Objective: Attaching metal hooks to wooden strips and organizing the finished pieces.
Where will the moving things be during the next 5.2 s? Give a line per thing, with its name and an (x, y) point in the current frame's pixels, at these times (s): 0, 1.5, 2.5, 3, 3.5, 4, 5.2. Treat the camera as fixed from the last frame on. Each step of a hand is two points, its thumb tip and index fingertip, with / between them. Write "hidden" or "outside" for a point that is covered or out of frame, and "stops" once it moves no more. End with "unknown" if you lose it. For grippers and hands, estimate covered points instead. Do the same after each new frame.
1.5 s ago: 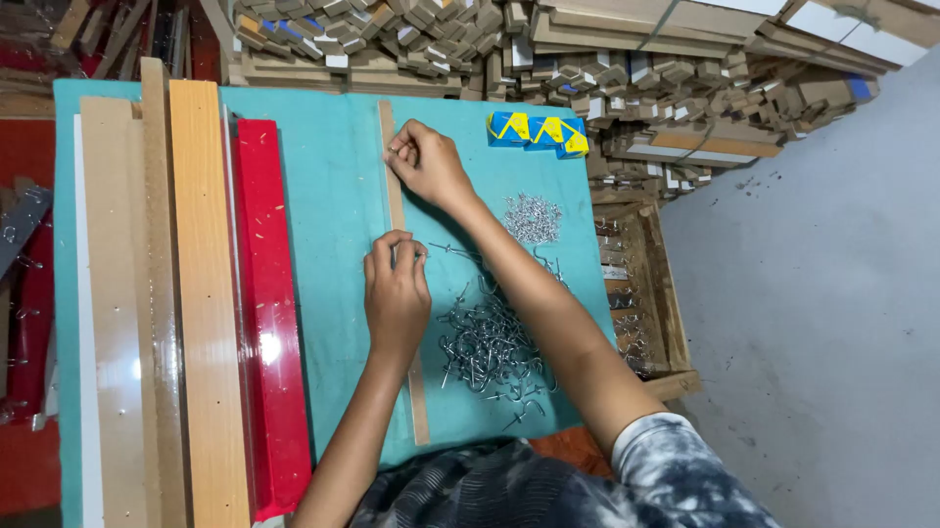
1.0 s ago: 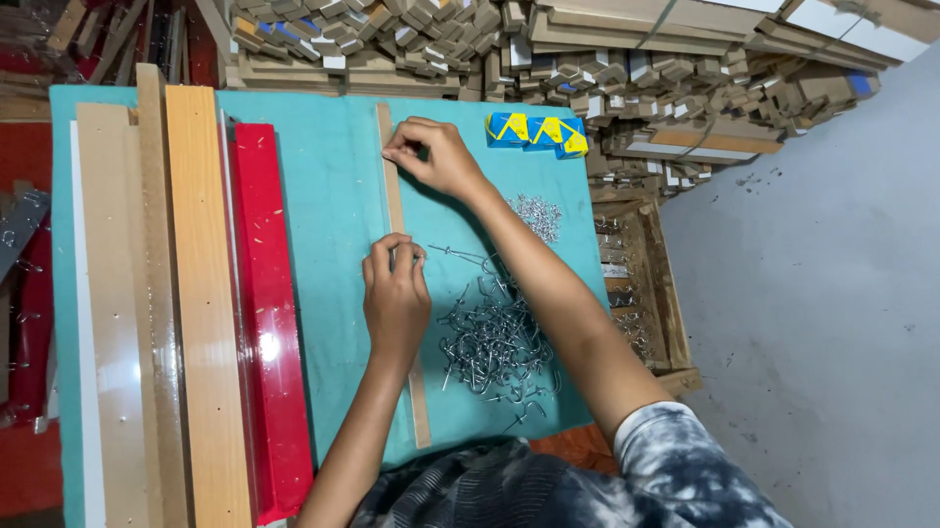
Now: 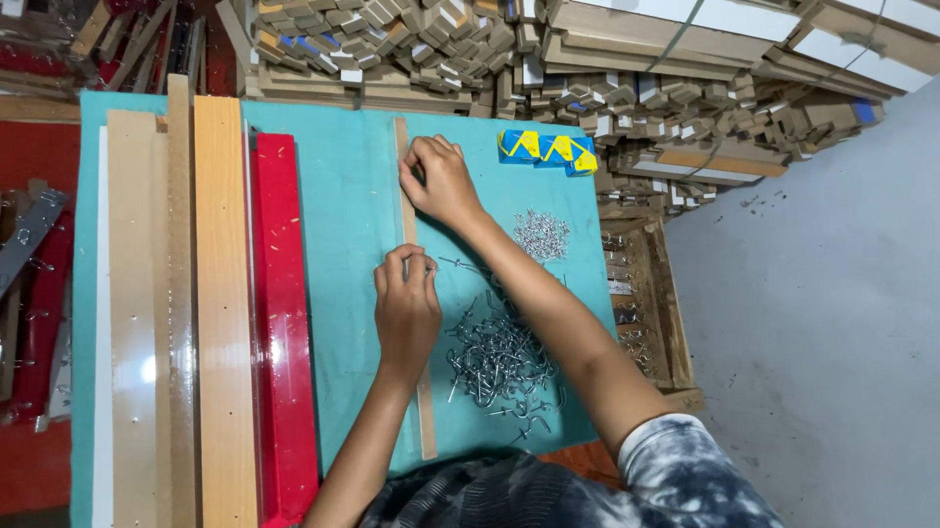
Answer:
right hand: (398, 168)/(409, 168) (398, 173)/(407, 172) (401, 167)/(409, 164) (410, 171)/(405, 167) (413, 166)/(411, 161) (404, 163)/(404, 167) (413, 153)/(419, 163)

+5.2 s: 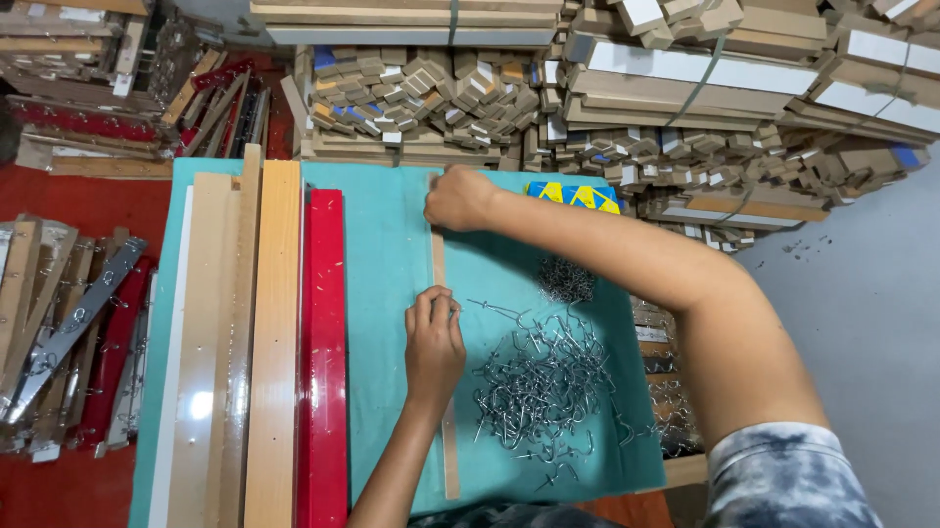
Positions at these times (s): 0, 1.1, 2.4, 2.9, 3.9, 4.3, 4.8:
wooden strip with white face: (444, 334) (442, 337) (440, 344) (440, 328) (444, 294) stops
small metal screw eye: hidden hidden (434, 410) (477, 370) (449, 389) stops
left hand: (454, 312)/(459, 313) (452, 315)/(455, 316) (434, 426)/(422, 409) (452, 451)/(443, 395) (454, 424)/(443, 381) stops
right hand: (440, 206)/(446, 214) (430, 217)/(443, 228) (440, 417)/(432, 401) (480, 383)/(474, 364) (451, 391)/(454, 389) (452, 410)/(455, 382) (446, 390)/(455, 392)

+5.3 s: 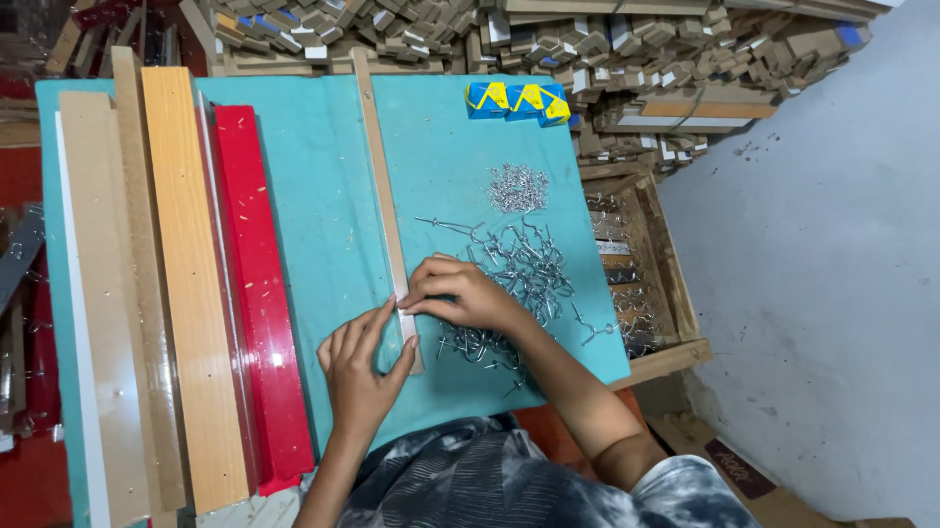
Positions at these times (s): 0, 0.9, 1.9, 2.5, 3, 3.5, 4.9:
right hand: (409, 308)/(400, 305) (403, 316)/(402, 307) (398, 302)/(417, 317) (406, 315)/(396, 305) (400, 311)/(412, 315) (400, 316)/(398, 308) (401, 314)/(395, 305)

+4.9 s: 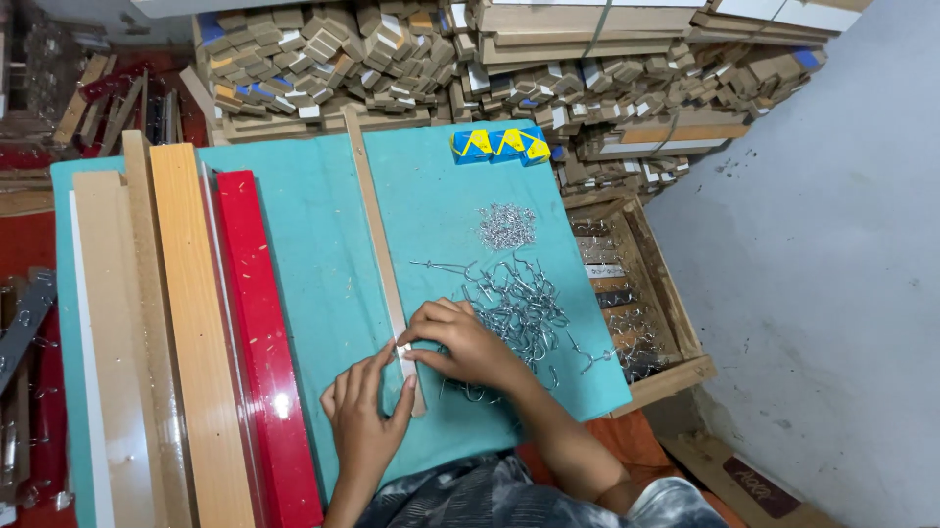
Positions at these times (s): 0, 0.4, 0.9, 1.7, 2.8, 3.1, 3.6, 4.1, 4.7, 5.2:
wooden strip with white face: (382, 260) (382, 261) (387, 262) (390, 263) (243, 140) (357, 245) (367, 275) (370, 286) stops
small metal screw eye: (402, 349) (399, 351) (405, 354) hidden (424, 304) (409, 409) (375, 365) (387, 371) stops
metal screw hook: hidden hidden hidden (530, 265) (526, 238) (497, 253) (457, 228) (386, 266) (392, 265) (376, 256)
left hand: (410, 379)/(393, 344) (412, 380)/(394, 345) (411, 386)/(396, 348) (374, 360)/(422, 326) (303, 196)/(288, 201) (350, 170)/(331, 169) (360, 201)/(346, 207) (353, 208)/(347, 217) stops
right hand: (405, 356)/(399, 347) (406, 353)/(399, 346) (407, 351)/(421, 362) (527, 265)/(526, 260) (527, 247)/(532, 240) (498, 247)/(503, 249) (456, 236)/(462, 226) (394, 269)/(391, 255) (397, 265)/(394, 255) (376, 267)/(373, 256)

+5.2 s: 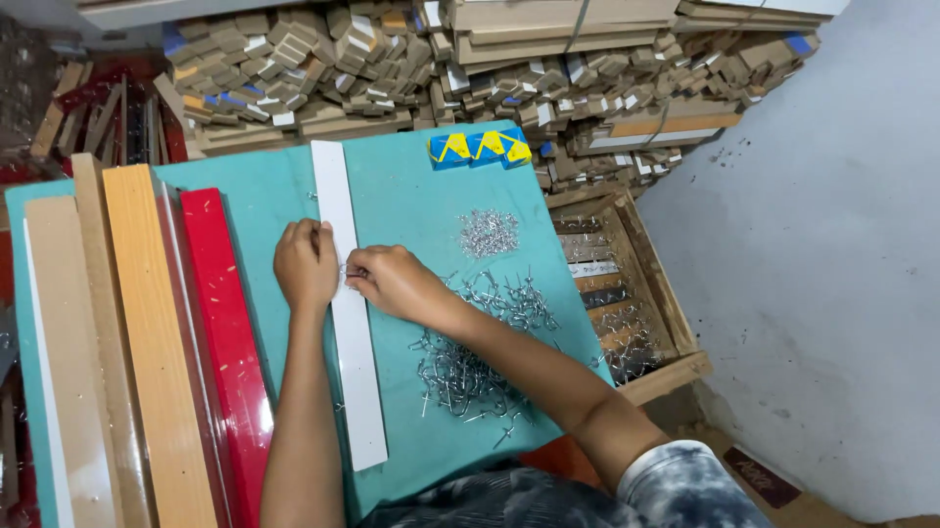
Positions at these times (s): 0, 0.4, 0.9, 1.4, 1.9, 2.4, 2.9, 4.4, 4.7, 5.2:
wooden strip with white face: (350, 305) (351, 306) (343, 300) (363, 298) (372, 306) stops
metal screw hook: hidden hidden hidden (490, 278) (386, 216) (346, 217) stops
metal screw hook: hidden hidden hidden hidden hidden hidden hidden (451, 266) (394, 201) (346, 164)
left hand: (324, 224)/(321, 233) (317, 225)/(321, 232) (324, 225)/(318, 234) (339, 231)/(332, 239) (343, 234)/(333, 243) (341, 235)/(331, 245) (337, 235)/(331, 247) stops
right hand: (351, 282)/(347, 271) (354, 289)/(348, 283) (378, 294)/(372, 255) (479, 288)/(484, 273) (380, 221)/(378, 218) (360, 215)/(356, 210) (361, 211)/(356, 212) (448, 270)/(455, 263) (402, 193)/(387, 186) (346, 156)/(341, 156)

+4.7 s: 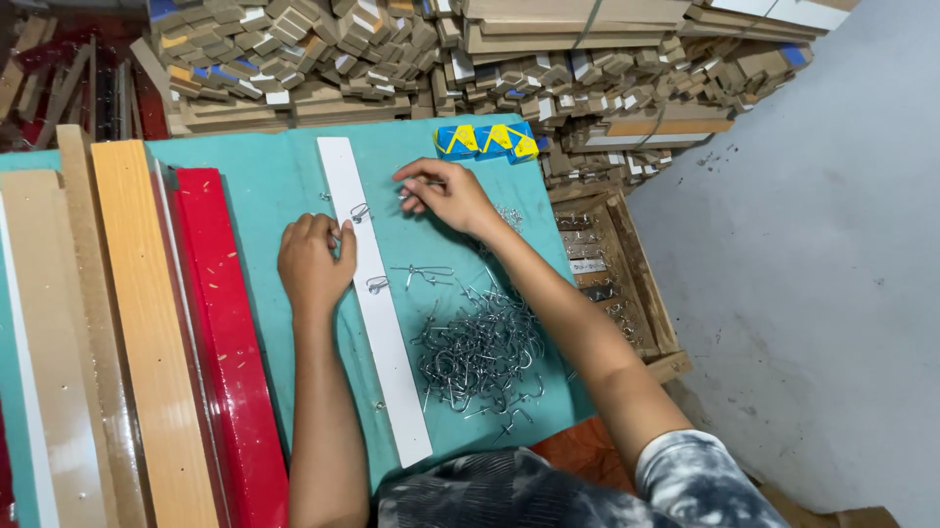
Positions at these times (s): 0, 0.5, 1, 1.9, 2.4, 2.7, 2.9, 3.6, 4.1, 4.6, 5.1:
wooden strip with white face: (374, 301) (374, 303) (379, 303) (365, 277) stops
metal screw hook: (402, 192) (352, 151) (335, 151) (335, 133) stops
metal screw hook: hidden hidden hidden hidden (443, 330) (439, 320) (415, 340) (414, 345) (393, 355) (392, 342) hidden
left hand: (347, 225)/(336, 241) (347, 227)/(335, 243) (347, 227)/(334, 245) (343, 208)/(329, 223) stops
right hand: (409, 184)/(395, 176) (352, 142)/(346, 142) (337, 150)/(334, 152) (403, 260)/(398, 260) (449, 341)/(449, 328) (441, 339)/(443, 326) (419, 346)/(420, 329) (423, 340)/(420, 335) (394, 350)/(395, 351) (396, 338)/(399, 342) (390, 343)/(380, 336)

